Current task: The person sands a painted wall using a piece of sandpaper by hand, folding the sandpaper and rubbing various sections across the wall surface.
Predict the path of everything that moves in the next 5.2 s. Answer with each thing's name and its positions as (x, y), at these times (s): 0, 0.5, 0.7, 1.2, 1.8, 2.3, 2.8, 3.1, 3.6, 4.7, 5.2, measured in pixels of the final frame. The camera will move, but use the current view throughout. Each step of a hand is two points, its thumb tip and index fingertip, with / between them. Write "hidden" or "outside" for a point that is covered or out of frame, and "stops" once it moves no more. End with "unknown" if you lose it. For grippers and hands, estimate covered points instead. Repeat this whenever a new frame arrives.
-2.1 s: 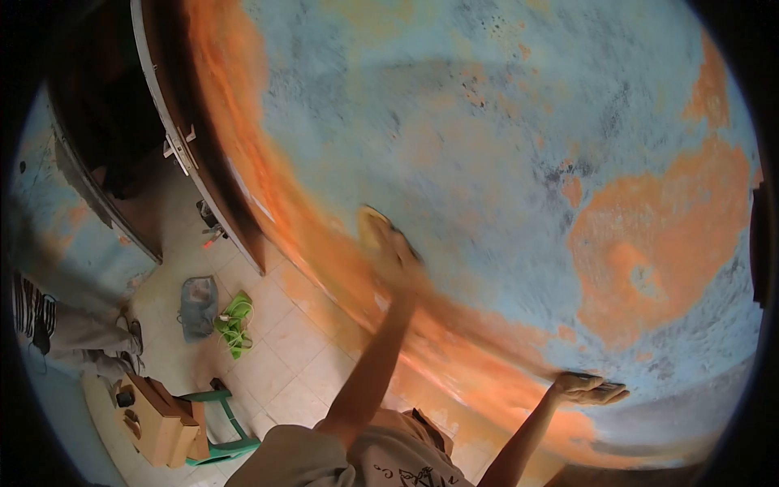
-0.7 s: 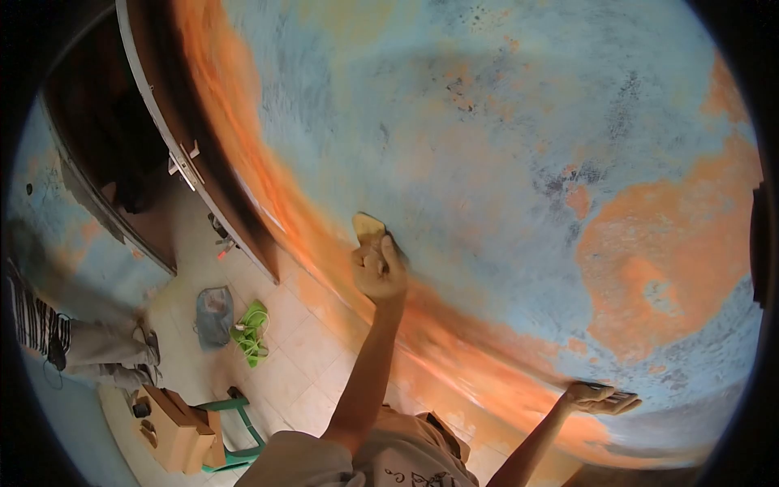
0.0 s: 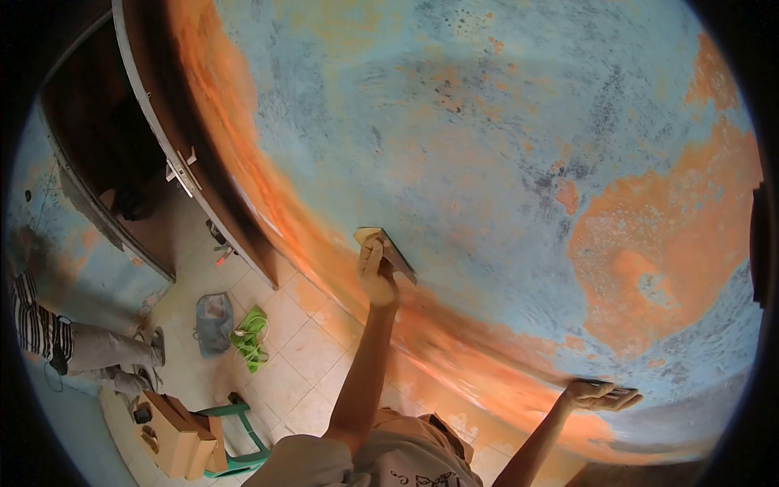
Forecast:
folded piece of sandpaper: (383, 247) (367, 241) (378, 242) (379, 241) (376, 244) (382, 248) (385, 252) (382, 250) (396, 256) (385, 252) (445, 293)
left hand: (377, 242)/(385, 239) (366, 230)/(375, 235) (383, 236)/(390, 242) (385, 239)/(391, 249) (382, 237)/(386, 245) (373, 232)/(378, 242) (370, 234)/(377, 242) (370, 231)/(377, 242) (378, 231)/(386, 239) (369, 232)/(379, 242) (458, 296)/(459, 299)

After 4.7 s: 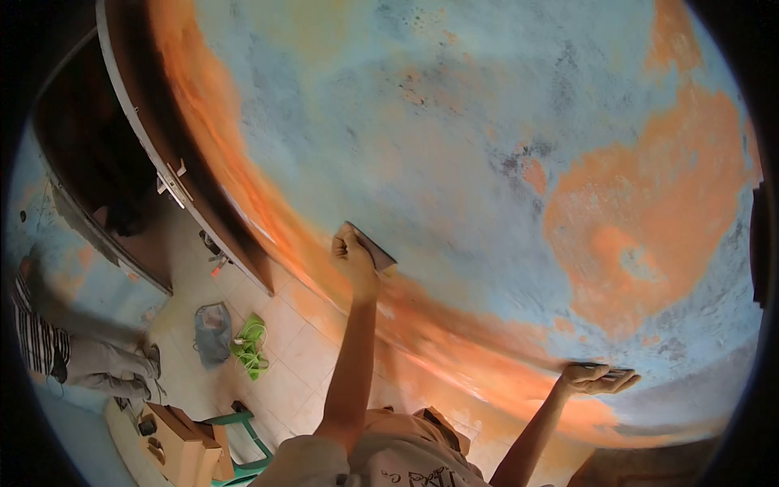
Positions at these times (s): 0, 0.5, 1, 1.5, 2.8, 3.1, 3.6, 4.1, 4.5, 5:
folded piece of sandpaper: (370, 247) (431, 283) (436, 291) (445, 294) (442, 294) (445, 296) (444, 295) (445, 295) (449, 299) (438, 291)
left hand: (353, 229)/(364, 238) (444, 286)/(445, 289) (454, 294)/(456, 297) (457, 294)/(456, 294) (455, 295)/(455, 295) (458, 297)/(456, 297) (459, 297)/(457, 297) (456, 294)/(454, 297) (453, 294)/(452, 297) (449, 292)/(449, 295)

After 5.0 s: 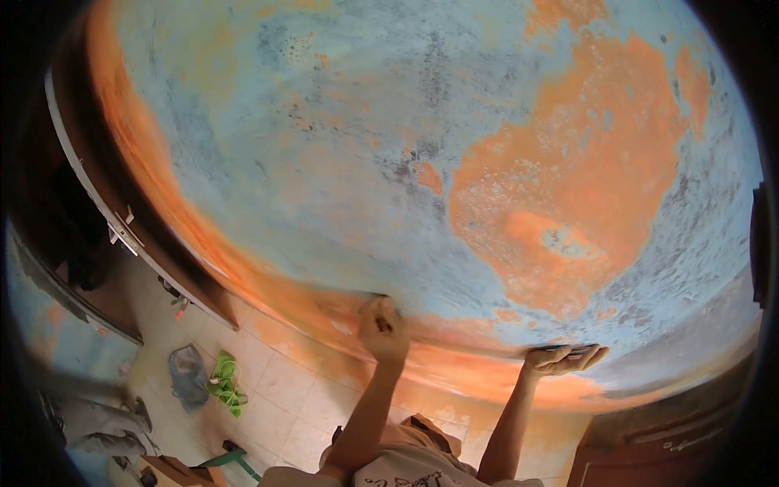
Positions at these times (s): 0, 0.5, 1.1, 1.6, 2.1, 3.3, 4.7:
folded piece of sandpaper: (377, 302) (392, 305) (450, 330) (534, 343) (614, 350) (594, 358) (567, 375)
left hand: (388, 301)/(389, 304) (406, 306)/(406, 306) (431, 311)/(429, 310) (522, 331)/(519, 328) (604, 351)/(599, 350) (530, 361)/(531, 320) (533, 357)/(530, 325)

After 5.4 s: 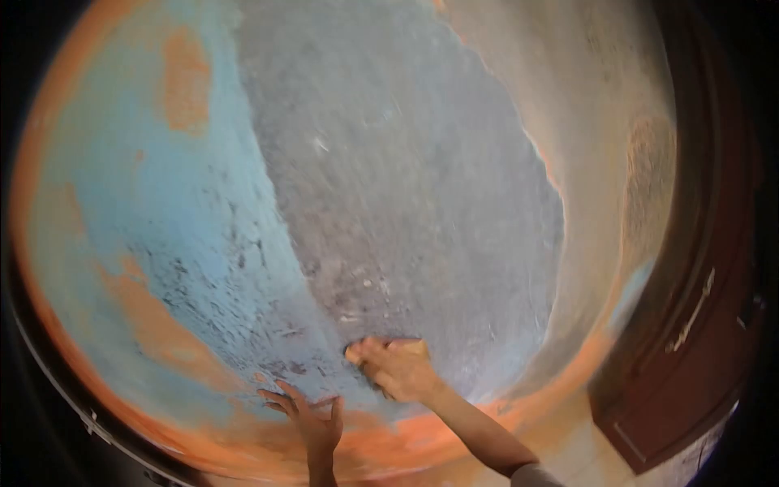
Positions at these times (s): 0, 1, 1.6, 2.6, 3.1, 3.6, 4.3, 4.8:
folded piece of sandpaper: (385, 351) (440, 259) (633, 171) (640, 157) (643, 173) (678, 145) (669, 139) (677, 137)
left hand: (331, 394)/(271, 379) (326, 238)/(299, 173) (454, 199)/(423, 138) (596, 148)/(597, 98) (625, 125)/(628, 83) (638, 98)/(643, 68) (639, 98)/(643, 69) unknown
right hand: (365, 370)/(358, 347) (453, 264)/(440, 251) (625, 177)/(631, 159) (640, 162)/(641, 142) (647, 178)/(649, 162) (674, 146)/(674, 137) (667, 134)/(666, 129) (669, 135)/(669, 126)

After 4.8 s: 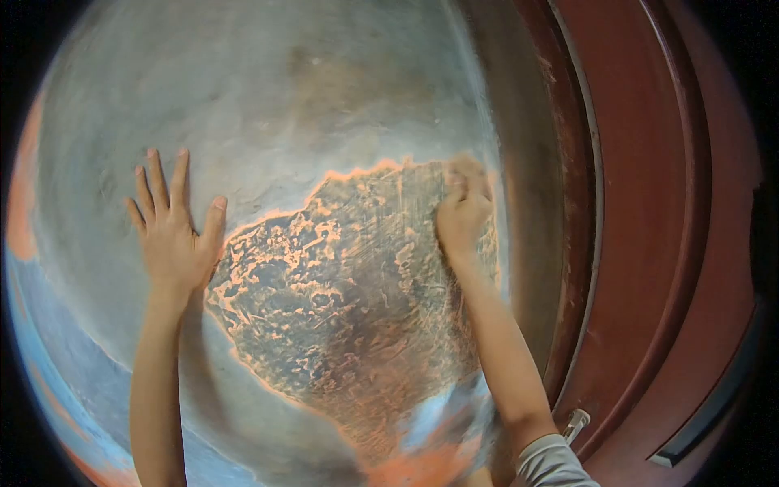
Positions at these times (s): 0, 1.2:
folded piece of sandpaper: (465, 183) (350, 197)
right hand: (436, 189)/(436, 169) (359, 227)/(346, 200)

